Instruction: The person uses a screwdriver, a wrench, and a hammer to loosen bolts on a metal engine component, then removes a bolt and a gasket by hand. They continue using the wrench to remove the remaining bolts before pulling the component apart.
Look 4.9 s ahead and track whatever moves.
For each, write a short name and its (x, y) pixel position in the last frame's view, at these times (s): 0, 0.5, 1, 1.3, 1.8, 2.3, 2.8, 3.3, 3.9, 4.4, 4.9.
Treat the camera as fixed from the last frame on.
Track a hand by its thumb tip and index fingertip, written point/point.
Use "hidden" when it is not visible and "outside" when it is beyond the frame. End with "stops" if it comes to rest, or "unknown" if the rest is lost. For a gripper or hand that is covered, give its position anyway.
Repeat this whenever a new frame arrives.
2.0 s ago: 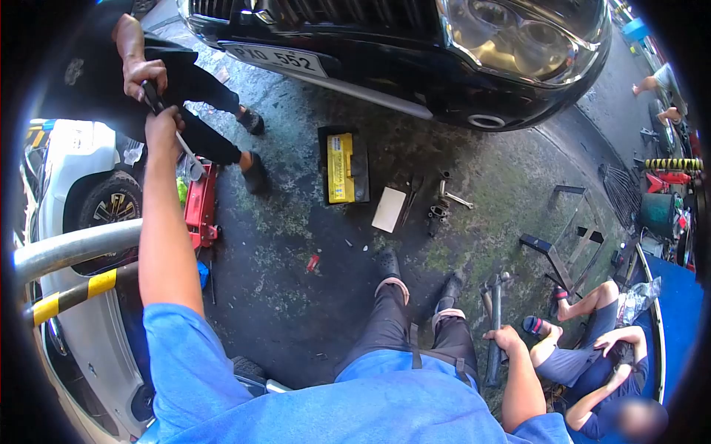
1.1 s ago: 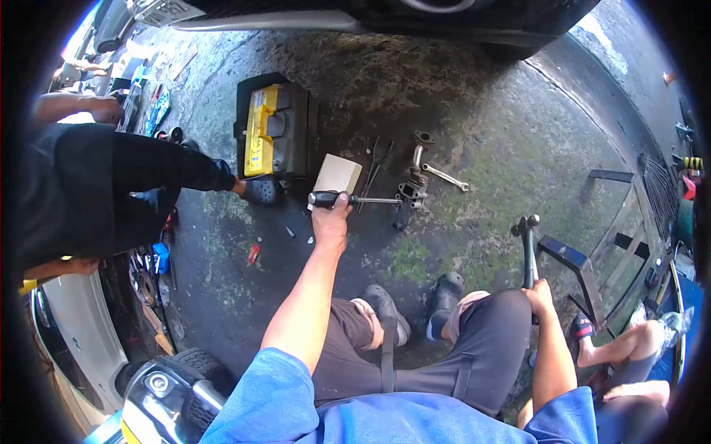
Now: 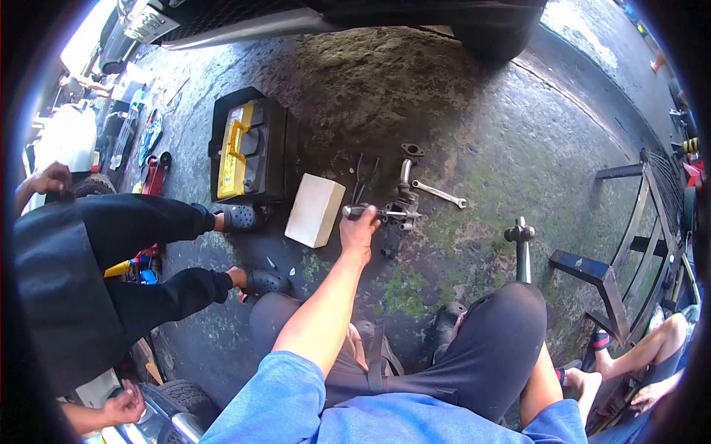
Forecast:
black-handled screwdriver: (381, 213) (390, 212) (396, 212) (396, 213) (394, 212) (402, 213) (403, 214) (404, 215) (411, 214) stops
ball-peen hammer: (522, 255) (508, 255) (494, 247) (499, 244) (492, 224) (492, 224) (492, 224) (492, 224) (492, 224) (492, 224) (499, 244)
metal pipe: (526, 253) (516, 248) (510, 230) (509, 226) (504, 231) stops
left hand: (371, 206)/(366, 207) (381, 208)/(373, 201) (385, 218)/(378, 206) (386, 218)/(380, 207) (389, 216)/(384, 205) (389, 220)/(394, 209) (388, 219)/(396, 211) (386, 220)/(391, 211) (391, 214)/(409, 189) (392, 214)/(408, 190) (398, 216)/(408, 191)
right hand: (518, 293)/(524, 292) (514, 285)/(521, 281) (505, 280)/(511, 271) (505, 272)/(516, 259) (452, 204)/(450, 199) (457, 207)/(457, 203) (458, 218)/(457, 211) (458, 199)/(448, 194) (462, 196)/(449, 190) (467, 199)/(451, 192) (507, 255)/(516, 241)

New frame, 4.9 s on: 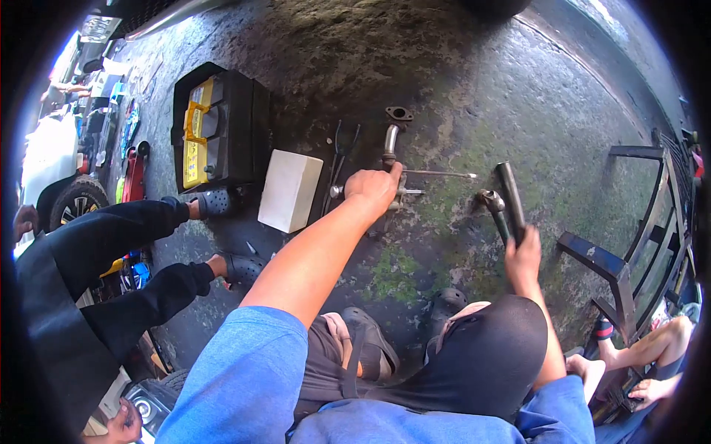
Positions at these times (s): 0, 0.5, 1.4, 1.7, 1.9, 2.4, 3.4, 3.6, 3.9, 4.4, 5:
ball-peen hammer: (502, 225) (509, 220) (496, 216) (566, 181) (569, 231) (498, 241) (492, 251) stops
silver combination wrench: (439, 173) (438, 174) (441, 168) (442, 168) (440, 168) (432, 168) (425, 167) (416, 171) (418, 169) (420, 166) (423, 163)
metal engine valve with flanged tube: (394, 172) (391, 169) (387, 165) (388, 166) (387, 168) (385, 167) (396, 184) (396, 183) (396, 185) (396, 188) (386, 166)
left hand: (382, 195)/(393, 164) (384, 191)/(392, 164) (393, 187)/(399, 163) (395, 188)/(400, 165) (392, 190)/(399, 165) (395, 199)/(396, 162) (394, 188)/(399, 165) (393, 188)/(397, 171) (393, 185)/(394, 177) (397, 183)/(398, 172) (392, 188)/(401, 161)
right hand: (511, 240)/(523, 223) (506, 262)/(511, 252) (505, 255)/(509, 249) (539, 222)/(548, 223) (525, 216)/(533, 215) (499, 263)/(511, 254) (452, 169)/(453, 172) (436, 171)/(441, 169) (390, 160)/(396, 98) (399, 163)/(396, 97) (445, 169)/(437, 165)

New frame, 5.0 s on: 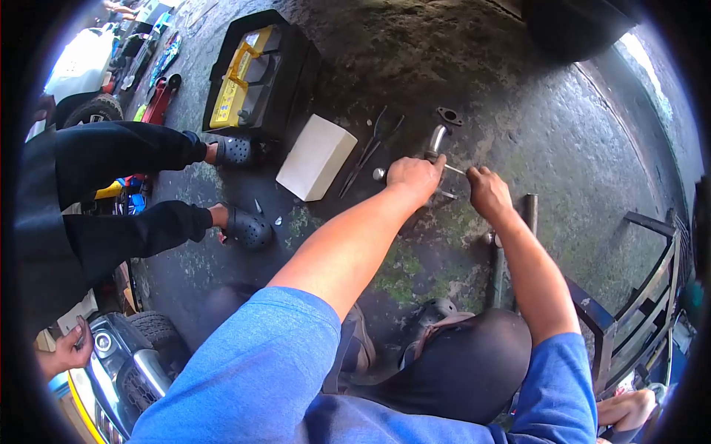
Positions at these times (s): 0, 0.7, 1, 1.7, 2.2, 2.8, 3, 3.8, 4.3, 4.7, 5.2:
black-handled screwdriver: (439, 192) (440, 192) (441, 192) (400, 181) (393, 179) (342, 140) (326, 176) (361, 201) (421, 205) (471, 209) (479, 207)
silver combination wrench: (459, 171) (459, 175) (464, 179) (455, 176) (467, 160) (481, 174) (467, 147) (477, 143) (525, 208) (489, 251) (490, 231)
metal engine valve with flanged tube: (434, 161) (435, 177) (432, 158) (410, 186) (410, 186) (410, 186) (428, 187) (450, 187) (476, 207) stops
left hand: (424, 185)/(439, 162) (428, 183)/(434, 172) (430, 181)/(436, 171) (390, 183)/(386, 173) (383, 187)/(382, 174) (312, 154)/(301, 139) (301, 186)/(293, 172) (334, 209)/(331, 196) (396, 207)/(393, 192) (461, 210)/(458, 192) (473, 212)/(475, 195)
right hand: (477, 183)/(470, 176) (469, 172)/(472, 157) (473, 191)/(481, 151) (473, 185)/(465, 179) (462, 170)/(469, 169) (470, 187)/(478, 189) (453, 161)/(470, 168) (467, 158)/(480, 160) (515, 217)/(517, 214) (476, 255)/(475, 251) (471, 234)/(470, 230)

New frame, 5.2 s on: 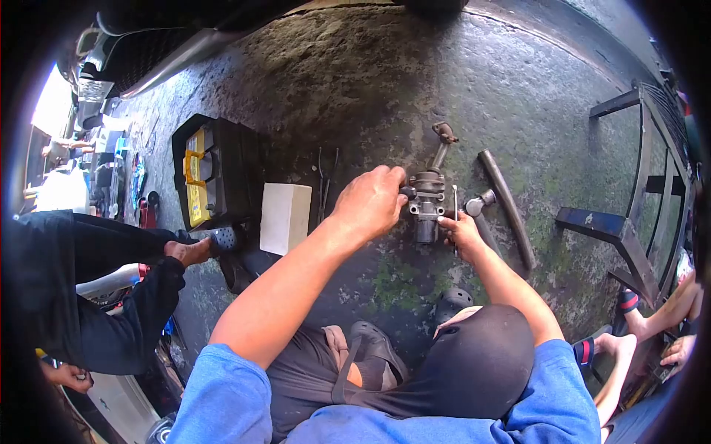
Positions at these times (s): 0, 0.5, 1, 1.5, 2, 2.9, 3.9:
black-handled screwdriver: (407, 192) (390, 195) (375, 198) (380, 200) (411, 211) (413, 209) (402, 202)
silver combination wrench: (455, 206) (441, 198) (426, 190) (416, 198) (449, 189) (435, 187) (435, 172)
metal engine valve with flanged tube: (428, 193) (426, 176) (407, 189) (397, 196) (413, 199) (414, 199) (401, 196)
left hand: (402, 199)/(397, 184) (436, 215)/(435, 196) (359, 209)/(351, 196) (373, 203)/(376, 191) (390, 209)/(389, 207) (392, 206)/(412, 180) (386, 205)/(397, 178)
right hand: (437, 218)/(438, 215) (428, 209)/(432, 211) (415, 208)/(428, 205) (407, 215)/(418, 213) (458, 205)/(455, 191) (452, 188)/(448, 190) (486, 253)/(498, 235)

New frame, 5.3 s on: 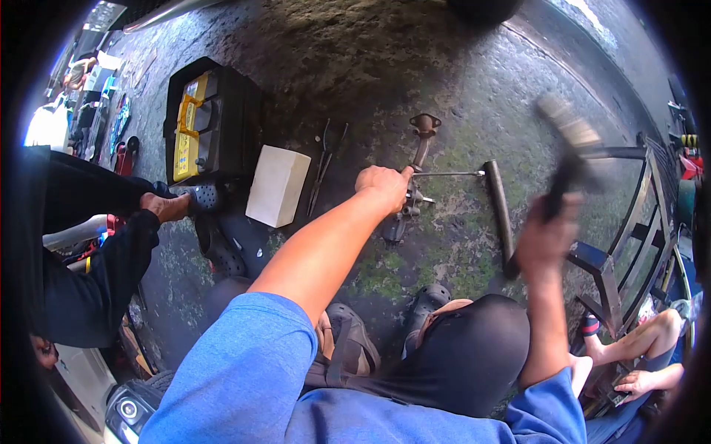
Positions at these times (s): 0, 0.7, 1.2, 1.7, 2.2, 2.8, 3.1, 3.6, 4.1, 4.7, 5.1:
black-handled screwdriver: (412, 196) (412, 200) (411, 205) (415, 203) (416, 221) (418, 227) (407, 220) (403, 213) (281, 167) (287, 170) (287, 170)
ball-peen hammer: (561, 183) (509, 195) (484, 232) (475, 258) stops
silver combination wrench: (448, 173) (445, 176) (440, 182) (437, 175) (422, 196) (436, 212) (425, 195) (426, 192) (426, 199) (420, 195) (423, 205)
metal engine valve with flanged tube: (411, 191) (411, 194) (409, 201) (409, 202) (411, 215) (413, 214) (406, 210) (402, 209) (397, 211) (395, 193) (400, 205)
left hand: (402, 203)/(406, 173) (401, 204)/(406, 175) (400, 212)/(405, 180) (398, 208)/(402, 168) (397, 226)/(402, 193) (394, 232)/(408, 203) (386, 223)/(395, 187) (381, 214)/(392, 193) (273, 173)/(278, 154) (381, 211)/(376, 184) (384, 223)/(380, 195)
right hand: (537, 196)/(551, 184) (498, 207)/(509, 197) (481, 236)/(493, 223) (452, 181)/(453, 180) (442, 198)/(444, 199) (450, 219)/(452, 212) (440, 197)/(442, 196) (442, 196)/(438, 194) (440, 214)/(443, 213) (432, 213)/(427, 194) (436, 222)/(425, 200)

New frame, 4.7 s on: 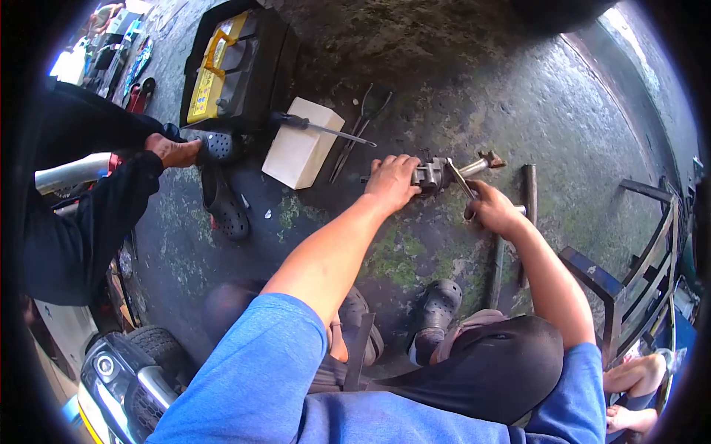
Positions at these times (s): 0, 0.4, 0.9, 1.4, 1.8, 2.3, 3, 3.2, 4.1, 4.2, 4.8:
silver combination wrench: (462, 183) (465, 194) (468, 167) (458, 141) (444, 139) (447, 132) (451, 133) (443, 151) (462, 187) (465, 207) (452, 228)
left hand: (415, 191)/(415, 162) (416, 205)/(417, 174) (415, 197)/(414, 159) (418, 202)/(412, 164) (418, 203)/(414, 165) (418, 201)/(415, 159) (419, 201)/(418, 160) (419, 202)/(418, 157) (423, 204)/(422, 152) (423, 204)/(423, 153) (419, 166)/(400, 149)
right hand: (472, 205)/(468, 184) (475, 216)/(467, 190) (467, 172)/(471, 160) (454, 125)/(463, 126) (440, 117)/(449, 114) (442, 117)/(449, 125) (446, 119)/(452, 124) (435, 152)/(440, 149) (466, 180)/(466, 183) (476, 210)/(473, 207) (468, 245)/(458, 235)

